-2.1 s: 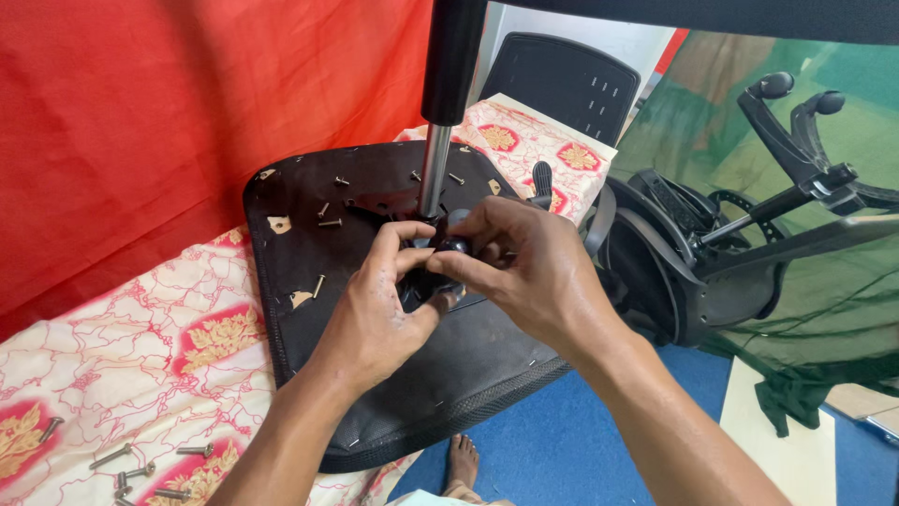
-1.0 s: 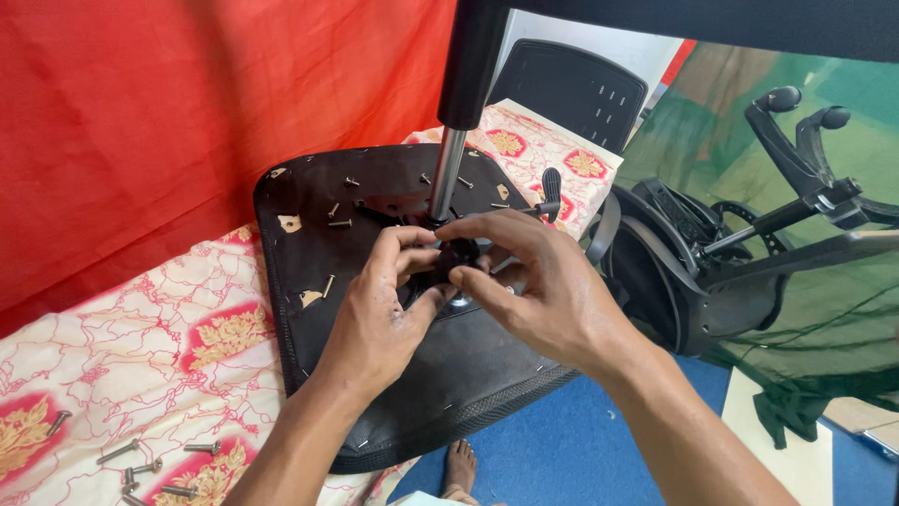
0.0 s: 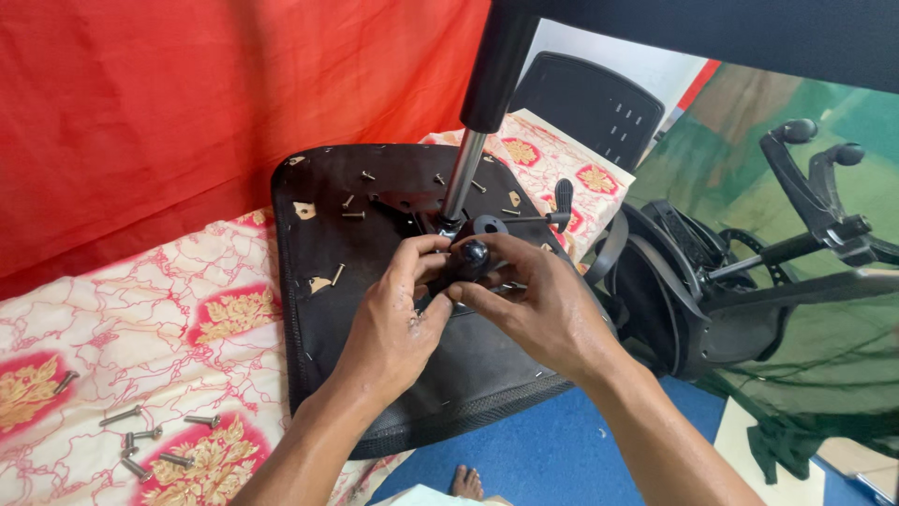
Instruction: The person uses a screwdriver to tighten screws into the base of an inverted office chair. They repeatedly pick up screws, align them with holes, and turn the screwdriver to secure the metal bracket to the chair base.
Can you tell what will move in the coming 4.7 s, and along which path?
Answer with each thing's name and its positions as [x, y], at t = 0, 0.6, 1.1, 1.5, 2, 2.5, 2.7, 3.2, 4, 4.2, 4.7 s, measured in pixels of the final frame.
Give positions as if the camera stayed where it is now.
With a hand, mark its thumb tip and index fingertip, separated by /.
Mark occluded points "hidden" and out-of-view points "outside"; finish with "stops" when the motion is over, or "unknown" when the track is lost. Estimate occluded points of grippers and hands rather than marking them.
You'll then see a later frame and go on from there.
black-handled screwdriver: [461, 267] [525, 239] [575, 259] [568, 228] [540, 191] [499, 161] [491, 153] [479, 128] [467, 141] [472, 146] [508, 175]
black office chair with gas lift and star base: [438, 259] [438, 259] [442, 248] [455, 257] [488, 259] [460, 250] [457, 241] [452, 210] [455, 217] [455, 217] [451, 233]
left hand: [449, 298]/[443, 243] [378, 292]/[365, 267] [314, 319]/[275, 304] [320, 367]/[255, 356] [342, 385]/[231, 393] [350, 382]/[240, 413] [339, 368]/[227, 417] [363, 324]/[266, 383] [377, 358]/[337, 385] [364, 367]/[320, 393] [311, 370]/[267, 385]
right hand: [453, 295]/[457, 254] [553, 186]/[547, 189] [560, 212]/[564, 222] [549, 190]/[553, 194] [507, 159]/[509, 160] [462, 144]/[464, 144] [460, 139]/[462, 138] [446, 118]/[448, 117] [419, 142]/[436, 136] [423, 144]/[439, 140] [459, 165]/[477, 164]

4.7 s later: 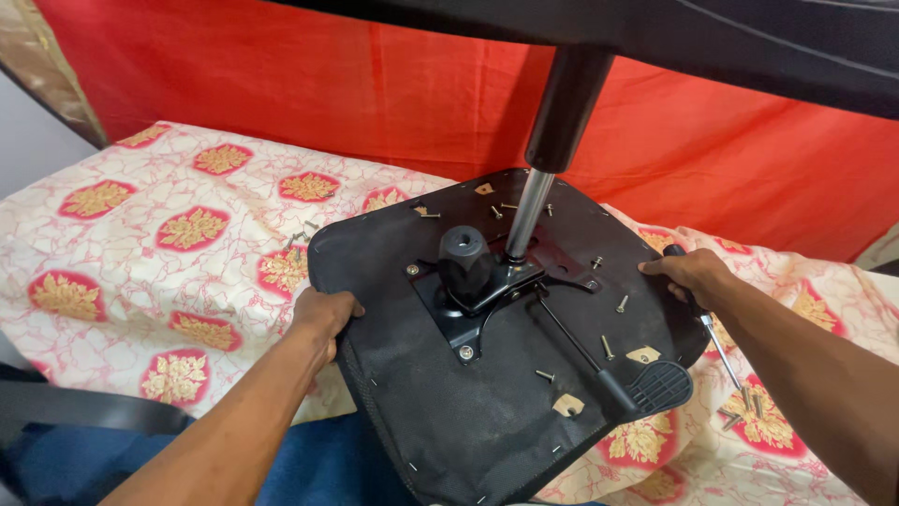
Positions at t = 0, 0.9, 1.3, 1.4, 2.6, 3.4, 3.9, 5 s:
black-handled screwdriver: [701, 313] [722, 395] [719, 407] [720, 409] [731, 396] [723, 320] [718, 322] [674, 270]
black office chair with gas lift and star base: [503, 287] [508, 299] [508, 298] [508, 298] [513, 296] [520, 298] [518, 293] [552, 305]
left hand: [360, 308]/[342, 299] [374, 266]/[364, 262] [375, 265]/[370, 254] [374, 265]/[367, 255] [382, 279]/[343, 238] [534, 237]/[507, 217] [547, 254]/[516, 233] [563, 298]/[548, 286]
right hand: [644, 269]/[667, 279] [676, 336]/[697, 351] [676, 348]/[700, 364] [677, 349]/[702, 366] [683, 338]/[698, 349] [671, 278]/[688, 286] [666, 279]/[685, 288] [620, 248]/[618, 240]

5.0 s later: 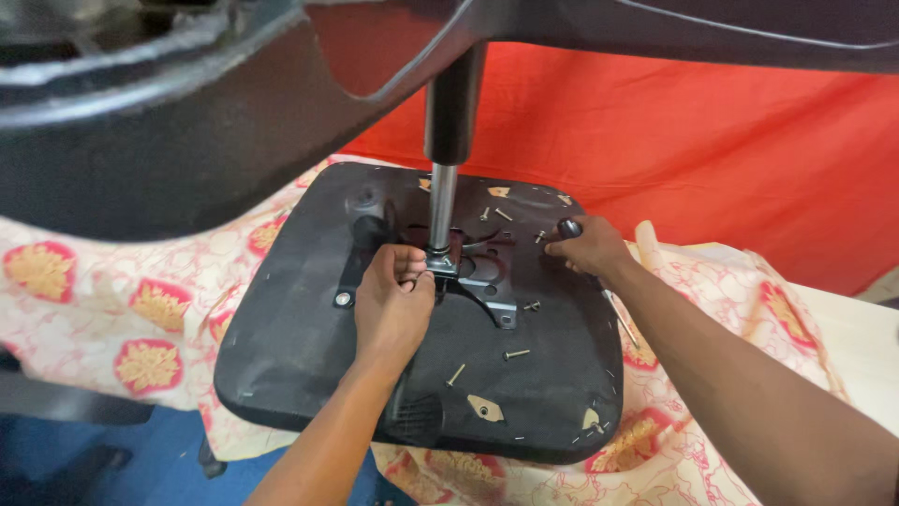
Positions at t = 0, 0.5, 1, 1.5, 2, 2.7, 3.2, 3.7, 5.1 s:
black-handled screwdriver: [598, 278] [585, 248] [570, 303] [569, 314] [575, 324] [564, 317] [564, 318] [578, 292] [542, 256]
metal screw with washer: [541, 236] [548, 245] [518, 309] [509, 326] [508, 326] [504, 325] [508, 324] stops
left hand: [428, 272]/[419, 260] [438, 290]/[429, 274] [492, 289]/[490, 277] [490, 296]/[485, 283] [498, 299]/[494, 290] [502, 309]/[500, 292] [493, 303]/[497, 295] [498, 313]/[500, 298] [515, 325]/[512, 311]
right hand: [546, 248]/[550, 241] [550, 239]/[567, 237] [521, 308]/[528, 304] [518, 330]/[522, 316] [516, 328]/[520, 314] [513, 325]/[525, 317] [517, 328]/[516, 314] [535, 291]/[540, 285] [528, 231]/[526, 202]

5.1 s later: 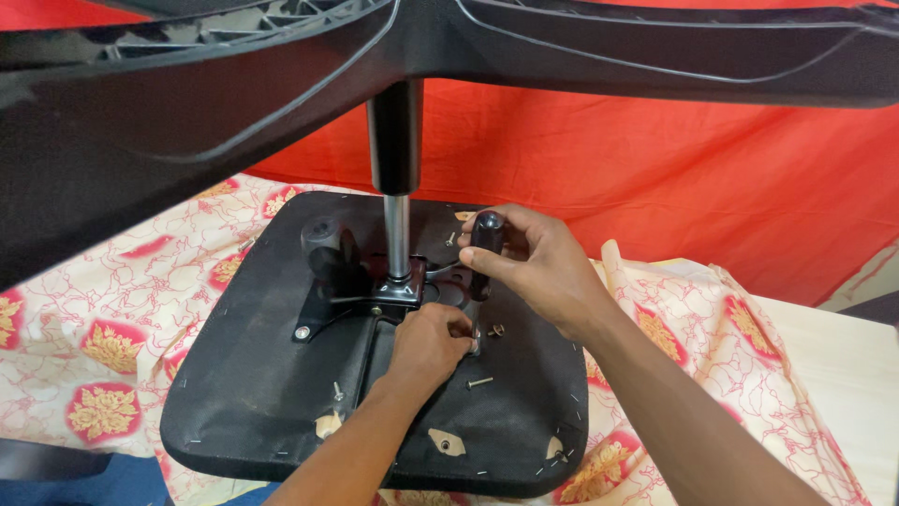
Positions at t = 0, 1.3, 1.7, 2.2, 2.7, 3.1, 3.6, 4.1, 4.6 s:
black-handled screwdriver: [482, 278] [478, 280] [482, 287] [508, 291] [513, 289] [536, 295] [538, 290] [523, 291] [531, 290]
cream and pink floral tablecloth: [618, 344] [618, 344] [618, 344] [618, 372] [602, 356] [607, 355] [599, 351] [606, 346] [614, 349]
left hand: [474, 347]/[471, 333] [500, 280]/[483, 258] [511, 275]/[488, 258] [536, 280]/[524, 268] [541, 282]/[527, 271] [566, 287]/[558, 288] [567, 284]/[554, 283] [552, 287]/[543, 289] [560, 287]/[552, 286]
right hand: [465, 255]/[464, 227] [484, 260]/[471, 228] [531, 250]/[525, 236] [577, 302]/[585, 277] [591, 293]/[607, 275] [580, 298]/[586, 304] [564, 279]/[575, 284] [601, 269]/[606, 276] [593, 273]/[610, 284]

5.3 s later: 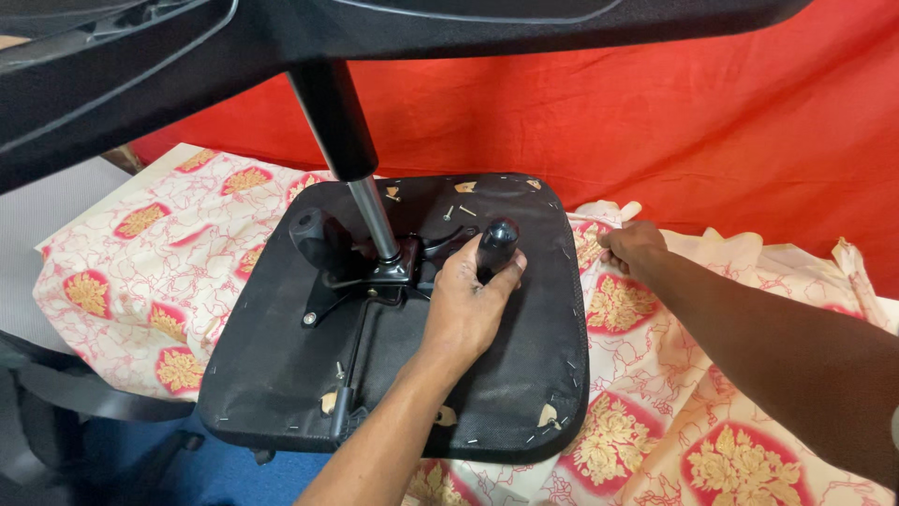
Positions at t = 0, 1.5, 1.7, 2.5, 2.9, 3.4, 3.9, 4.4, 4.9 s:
black-handled screwdriver: [489, 267] [483, 266] [484, 263] [475, 266] [438, 252] [431, 250] [447, 252] [445, 252] [441, 257]
black office chair with gas lift and star base: [396, 285] [396, 285] [396, 285] [396, 285] [397, 282] [400, 284] [369, 286] stops
cream and pink floral tablecloth: [615, 316] [612, 343] [619, 345] [588, 376] [500, 318] stops
left hand: [520, 263]/[516, 265] [517, 261]/[512, 260] [517, 262]/[514, 260] [509, 262]/[505, 262] [467, 237]/[473, 242] [457, 240]/[464, 246] [466, 252]/[477, 245] [470, 268]/[459, 236] [466, 270]/[454, 219]
right hand: [601, 240]/[607, 247] [642, 317]/[673, 281] [684, 328]/[703, 284] [638, 362]/[668, 329] [551, 313]/[565, 343] [543, 328]/[561, 352] [451, 220]/[477, 163] [417, 229]/[454, 210] [413, 239]/[448, 219]

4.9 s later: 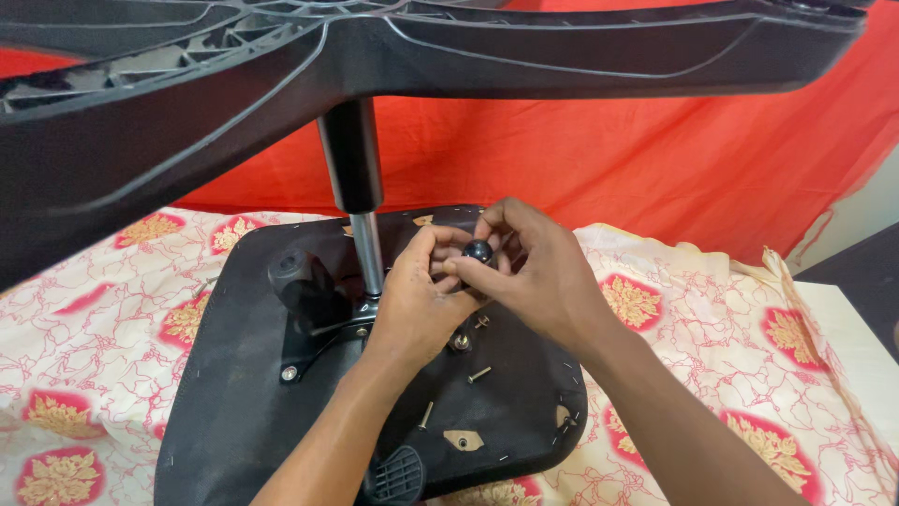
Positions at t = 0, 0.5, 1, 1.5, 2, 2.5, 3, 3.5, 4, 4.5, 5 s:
black-handled screwdriver: [471, 281] [472, 282] [480, 289] [471, 293] [475, 294] [472, 299] [467, 300] [462, 307] [464, 298] [484, 301] [504, 295]
left hand: [490, 290]/[471, 245] [491, 289]/[465, 251] [497, 304]/[473, 265] [506, 311]/[470, 261] [503, 314]/[466, 257] [501, 322]/[464, 260] [497, 321]/[462, 264] [480, 335]/[453, 277] [481, 323]/[444, 267] [482, 321]/[453, 271] [496, 312]/[463, 266]
right hand: [453, 265]/[478, 244] [458, 270]/[474, 246] [466, 281]/[493, 258] [476, 288]/[482, 258] [485, 298]/[473, 268] [483, 309]/[481, 277] [473, 311]/[465, 272] [458, 312]/[449, 279] [465, 308]/[457, 279] [486, 309]/[461, 270] [520, 298]/[484, 265]

